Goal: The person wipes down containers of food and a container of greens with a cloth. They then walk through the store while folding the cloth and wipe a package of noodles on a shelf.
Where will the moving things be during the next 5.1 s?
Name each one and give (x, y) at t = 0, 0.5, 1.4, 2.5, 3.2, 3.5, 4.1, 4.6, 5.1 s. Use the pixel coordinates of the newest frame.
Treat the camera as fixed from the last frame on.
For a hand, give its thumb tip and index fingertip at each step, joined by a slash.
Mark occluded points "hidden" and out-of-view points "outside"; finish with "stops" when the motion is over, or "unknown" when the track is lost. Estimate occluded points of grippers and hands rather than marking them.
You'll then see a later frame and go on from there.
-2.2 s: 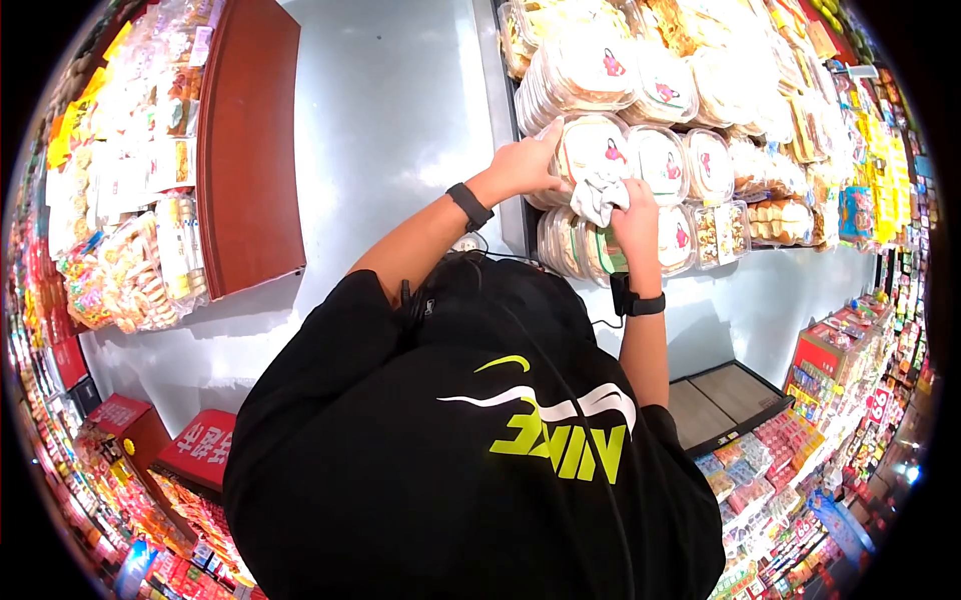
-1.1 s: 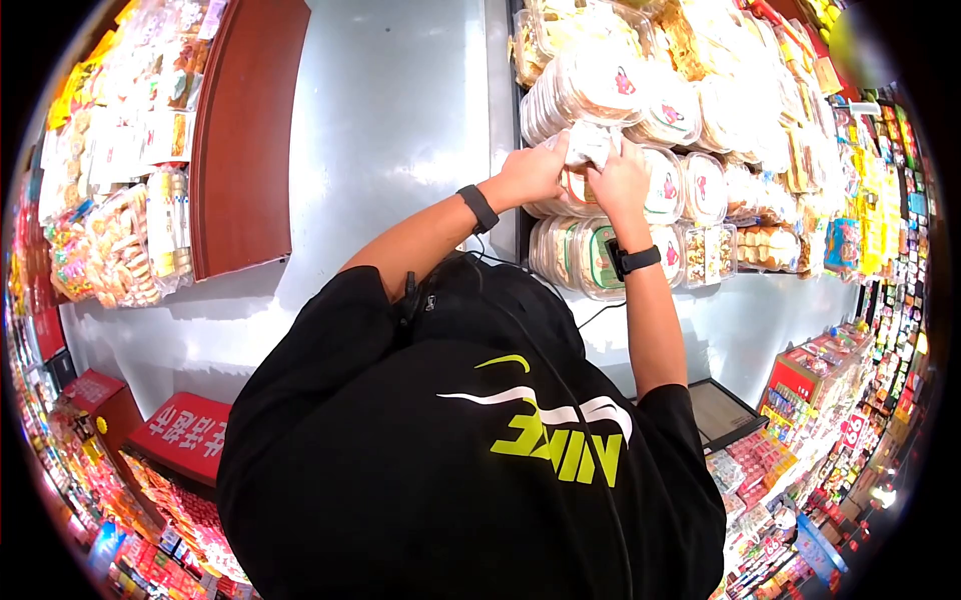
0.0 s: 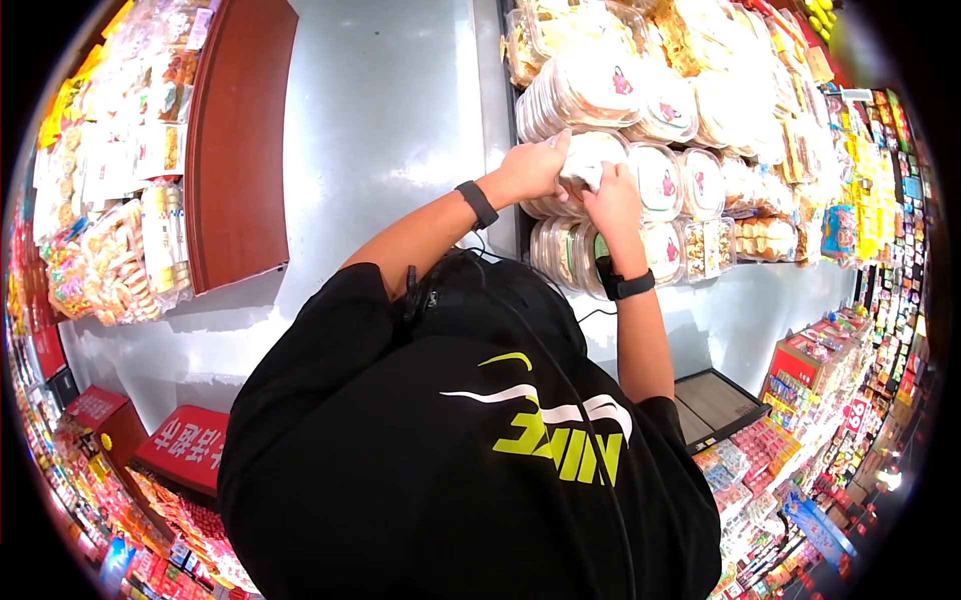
white cloth: (584, 165) (585, 165) (600, 179) (527, 174) (450, 80) outside outside outside outside
left hand: (564, 196)/(567, 129) (565, 200)/(567, 129) (564, 200)/(567, 130) (448, 166)/(461, 147) (349, 78)/(341, 90) outside outside outside outside
right hand: (585, 192)/(600, 170) (598, 187)/(595, 155) (606, 206)/(608, 182) (544, 211)/(552, 180) (460, 105)/(468, 85) (477, 15)/(487, 3) outside outside outside

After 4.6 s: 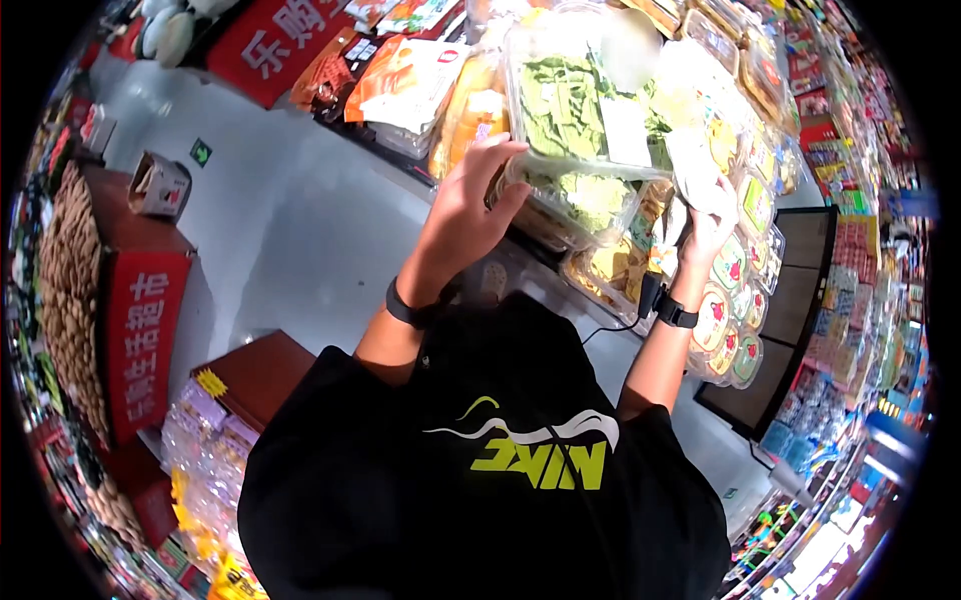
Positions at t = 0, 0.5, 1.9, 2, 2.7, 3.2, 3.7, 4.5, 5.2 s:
white cloth: (695, 169) (703, 163) (638, 107) (579, 81) (671, 119) (620, 110) (686, 159) (601, 123) (172, 286)
clear plastic container of greens: (589, 105) (587, 112) (597, 134) (598, 129) (590, 134) (580, 124) (586, 125) (599, 121) (599, 121)
left hand: (520, 186)/(523, 148) (527, 121)/(523, 83) (524, 123)/(531, 51) (524, 119)/(531, 52) (527, 127)/(532, 59) (527, 135)/(527, 68) (533, 137)/(531, 81) (415, 157)/(408, 117) (148, 354)/(146, 344)
right hand: (692, 195)/(714, 174) (704, 197)/(719, 179) (629, 136)/(645, 108) (562, 130)/(573, 84) (670, 132)/(685, 108) (644, 141)/(633, 101) (692, 176)/(697, 147) (605, 139)/(611, 116) (176, 277)/(165, 268)

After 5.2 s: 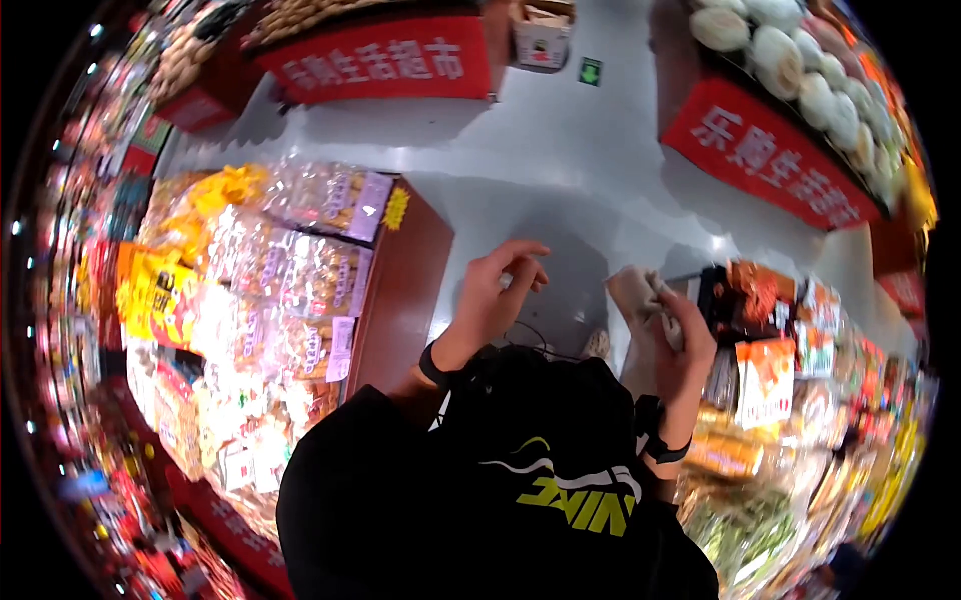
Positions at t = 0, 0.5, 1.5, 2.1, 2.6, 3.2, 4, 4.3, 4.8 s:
white cloth: (641, 303) (577, 120) outside (287, 5) (225, 36) (189, 57) (155, 86) (153, 92) (138, 106)
left hand: (531, 261)/(545, 252) (477, 111)/(476, 98) outside (282, 14)/(276, 15) (221, 43)/(216, 44) (184, 64)/(182, 64) (152, 91)/(151, 92) (150, 96)/(149, 97) (137, 110)/(136, 112)
right hand: (658, 318)/(666, 296) (591, 125)/(587, 111) outside (293, 1)/(285, 4) (231, 34)/(222, 38) (194, 56)/(190, 58) (160, 84)/(157, 85) (157, 89)/(155, 91) (139, 103)/(139, 106)

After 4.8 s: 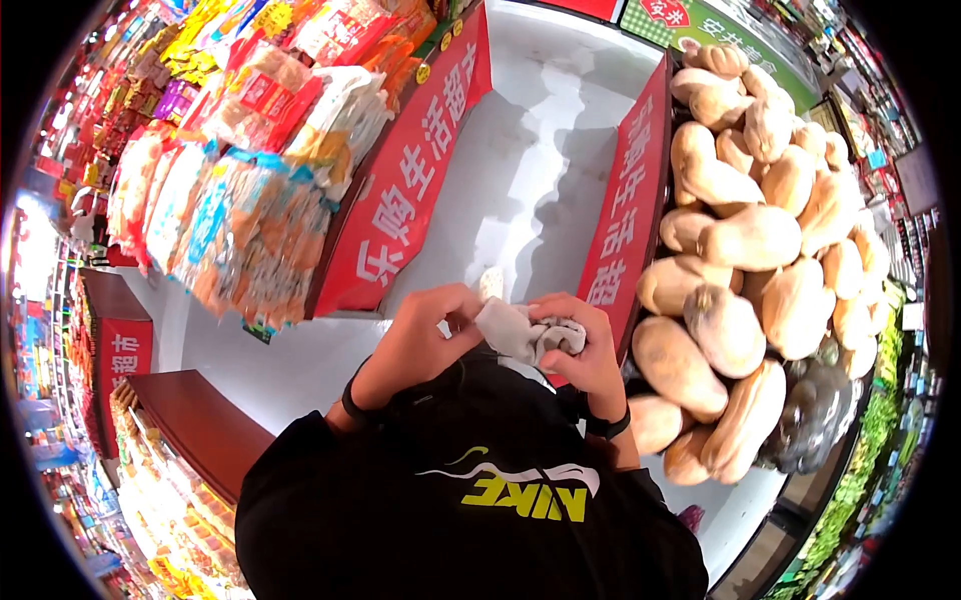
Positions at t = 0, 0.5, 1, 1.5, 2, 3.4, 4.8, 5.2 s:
white cloth: (524, 333) (582, 46) outside outside outside outside outside outside
left hand: (482, 328)/(473, 318) (549, 39)/(548, 35) outside outside outside outside outside outside
right hand: (531, 358)/(535, 317) (588, 60)/(596, 51) outside outside outside outside outside outside

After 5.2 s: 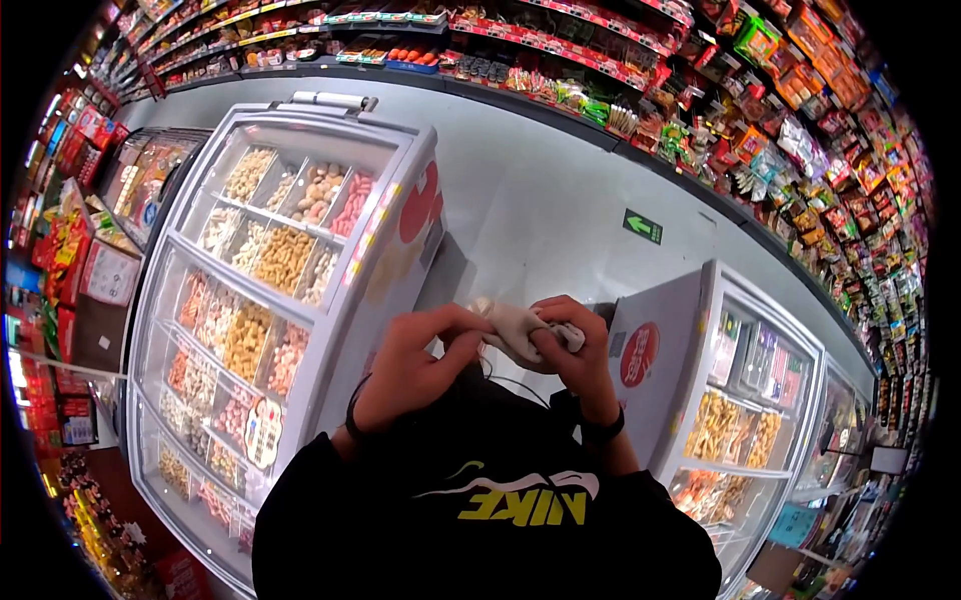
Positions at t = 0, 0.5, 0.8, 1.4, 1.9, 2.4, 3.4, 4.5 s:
white cloth: (526, 331) (549, 90) (538, 24) outside outside outside outside outside
left hand: (475, 338)/(483, 328) (518, 77)/(520, 74) (513, 22)/(514, 21) outside outside outside outside outside
right hand: (533, 336)/(538, 315) (558, 107)/(560, 99) (542, 29)/(543, 23) outside outside outside outside outside

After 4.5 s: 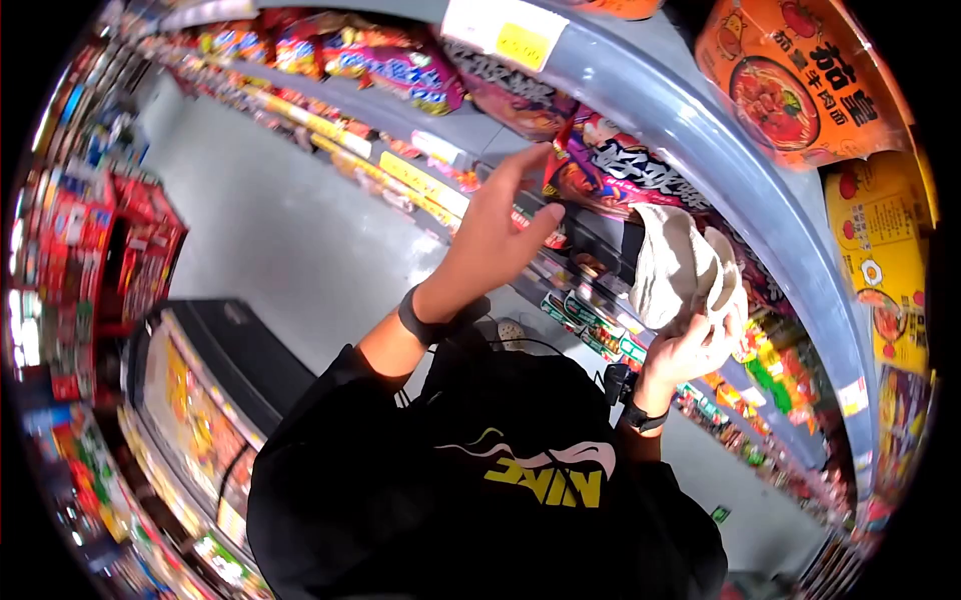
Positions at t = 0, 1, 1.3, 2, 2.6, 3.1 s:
white cloth: (680, 273) (680, 296) (681, 252) (644, 169) (674, 191) (648, 177)
purple and red noodle package: (623, 172) (633, 174) (621, 171) (601, 158) stops
purple and red noodle package: (751, 270) (751, 270) (751, 270) (751, 270) (689, 322) (704, 318)
left hand: (557, 211)/(549, 148) (592, 202)/(566, 151) (579, 208)/(560, 151) (583, 203)/(568, 147) (583, 201)/(569, 149) (577, 196)/(563, 150)
right hand: (703, 308)/(724, 293) (699, 331)/(718, 326) (692, 272)/(719, 262) (620, 170)/(626, 137) (628, 174)/(642, 150) (593, 189)/(595, 158)

